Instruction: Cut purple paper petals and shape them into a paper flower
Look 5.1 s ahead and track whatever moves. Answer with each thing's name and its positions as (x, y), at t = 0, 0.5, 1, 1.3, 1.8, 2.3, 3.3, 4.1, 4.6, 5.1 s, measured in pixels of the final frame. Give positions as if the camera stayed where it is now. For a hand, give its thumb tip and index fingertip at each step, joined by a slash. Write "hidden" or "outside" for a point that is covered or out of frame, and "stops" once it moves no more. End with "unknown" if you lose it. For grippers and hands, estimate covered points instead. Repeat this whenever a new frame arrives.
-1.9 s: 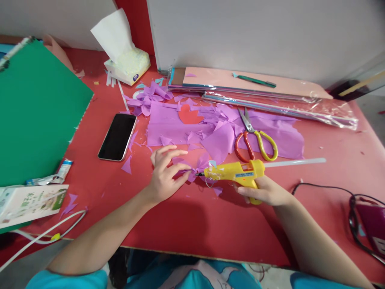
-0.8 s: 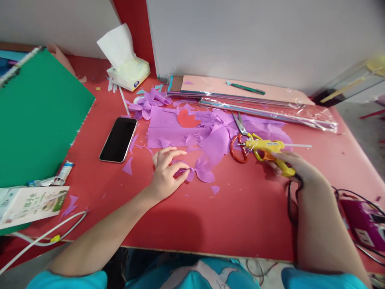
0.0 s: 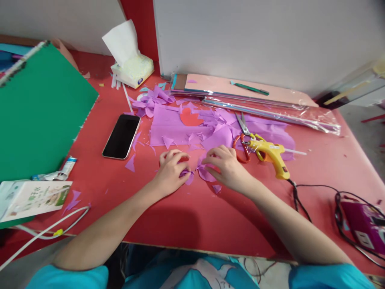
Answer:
purple paper flower: (198, 170) (196, 172) (195, 176) (195, 177) (194, 179) (195, 179) (196, 181) (197, 173) stops
left hand: (188, 170)/(188, 173) (188, 171)/(189, 172) (190, 173)/(191, 175) (190, 175)/(192, 176) (191, 175)/(192, 178) (191, 175)/(192, 177) (192, 175)/(192, 175) (193, 176)/(192, 178) (193, 176)/(192, 178) (194, 178)/(196, 172)
right hand: (207, 165)/(203, 165) (199, 166)/(197, 169) (198, 172)/(197, 174) (198, 172)/(197, 175) (196, 173)/(197, 177) (196, 173)/(196, 177) (198, 174)/(196, 174) (195, 181)/(198, 179) (198, 179)/(198, 180) (200, 178)/(198, 180)

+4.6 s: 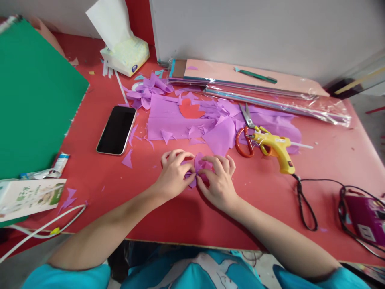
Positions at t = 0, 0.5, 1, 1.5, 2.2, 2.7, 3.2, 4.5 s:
left hand: (194, 172)/(193, 174) (195, 174)/(197, 168) (197, 178)/(199, 168) (191, 165)/(190, 170) (190, 174)/(190, 174) (190, 172)/(190, 168) (199, 178)/(198, 172) (193, 175)/(195, 175)
right hand: (199, 175)/(199, 175) (201, 174)/(199, 176) (204, 174)/(204, 178) (209, 170)/(207, 174) (208, 169)/(208, 172) (208, 170)/(208, 173) (204, 173)/(204, 176) (203, 174)/(202, 177)

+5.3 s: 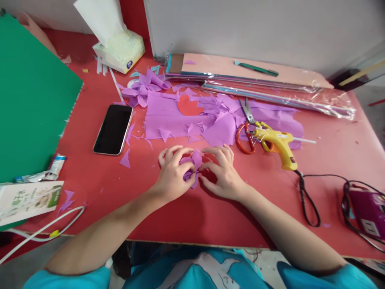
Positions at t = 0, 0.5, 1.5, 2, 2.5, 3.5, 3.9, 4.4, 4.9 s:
left hand: (192, 171)/(193, 173) (194, 172)/(194, 173) (195, 171)/(195, 171) (192, 161)/(185, 152) (190, 161)/(186, 155) (195, 174)/(197, 172) (194, 173)/(196, 173) (194, 176)/(196, 170) (192, 167)/(192, 163)
right hand: (203, 174)/(201, 171) (200, 173)/(201, 172) (204, 170)/(203, 172) (208, 168)/(206, 171) (206, 170)/(205, 176) (204, 172)/(203, 176) (204, 172)/(203, 176) (204, 172)/(204, 174) (203, 169)/(204, 174)

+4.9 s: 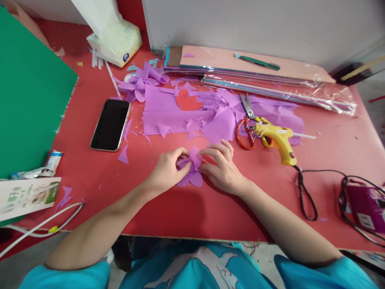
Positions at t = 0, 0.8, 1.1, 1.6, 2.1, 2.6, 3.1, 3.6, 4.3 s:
purple paper flower: (192, 168) (193, 158) (195, 158) (194, 157) (196, 160) (195, 166) (196, 167) (198, 170) (197, 171)
left hand: (190, 163)/(191, 159) (186, 153)/(184, 147) (190, 155)/(187, 149) (190, 153)/(187, 152) (191, 157)/(190, 154) (194, 159)/(192, 161) (193, 161)/(191, 160) (191, 165)/(195, 164) (190, 163)/(191, 166)
right hand: (202, 165)/(202, 170) (201, 169)/(202, 164) (209, 159)/(205, 159) (209, 157)/(205, 157) (210, 157)/(208, 160) (209, 157)/(207, 161) (207, 158)/(207, 163) (206, 159)/(204, 165) (205, 160)/(203, 166)

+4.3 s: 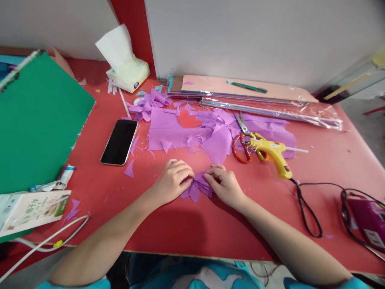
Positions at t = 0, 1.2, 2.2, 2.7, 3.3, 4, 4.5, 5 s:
purple paper flower: (198, 185) (130, 116) (110, 110) stops
red paper petal template: (188, 120) (188, 120) (188, 120) (188, 120) (188, 120) (191, 121) (192, 123) (193, 128)
small purple paper sheet: (217, 146) (217, 146) (217, 146) (217, 146) (217, 142) (216, 156) stops
left hand: (192, 177)/(192, 179) (119, 116)/(120, 115) (103, 100)/(92, 95) (181, 134)/(184, 126) (185, 143)/(190, 141) (188, 126)/(189, 121) unknown
right hand: (205, 174)/(204, 180) (209, 171)/(204, 171) (207, 171)/(201, 173) (213, 164)/(214, 149) (224, 162)/(217, 159) (225, 154)/(221, 158) (225, 155)/(222, 157) (218, 157)/(217, 153)

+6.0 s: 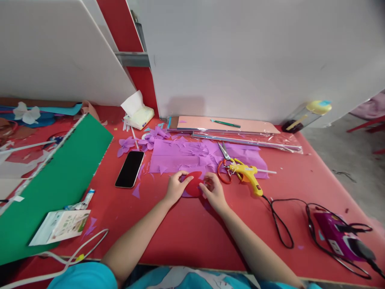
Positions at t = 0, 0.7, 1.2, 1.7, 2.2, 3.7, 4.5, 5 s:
red paper petal template: (194, 184) (208, 181) (199, 180) (198, 178) (197, 181) (198, 198) (200, 179) (196, 182)
small purple paper sheet: (190, 185) (192, 178) (191, 185) (189, 179) (187, 167) (196, 188) (196, 181) (195, 178)
left hand: (192, 176)/(190, 177) (183, 170)/(189, 172) (189, 175)/(192, 173) (191, 177)/(190, 169) (188, 173)/(181, 161) (195, 188)/(200, 189) (196, 182)/(196, 175) (193, 178)/(185, 184)
right hand: (202, 183)/(204, 177) (210, 182)/(209, 183) (208, 187)/(204, 190) (206, 186)/(205, 178) (205, 182)/(206, 184) (204, 191)/(206, 193) (207, 181)/(213, 170) (205, 185)/(209, 175)

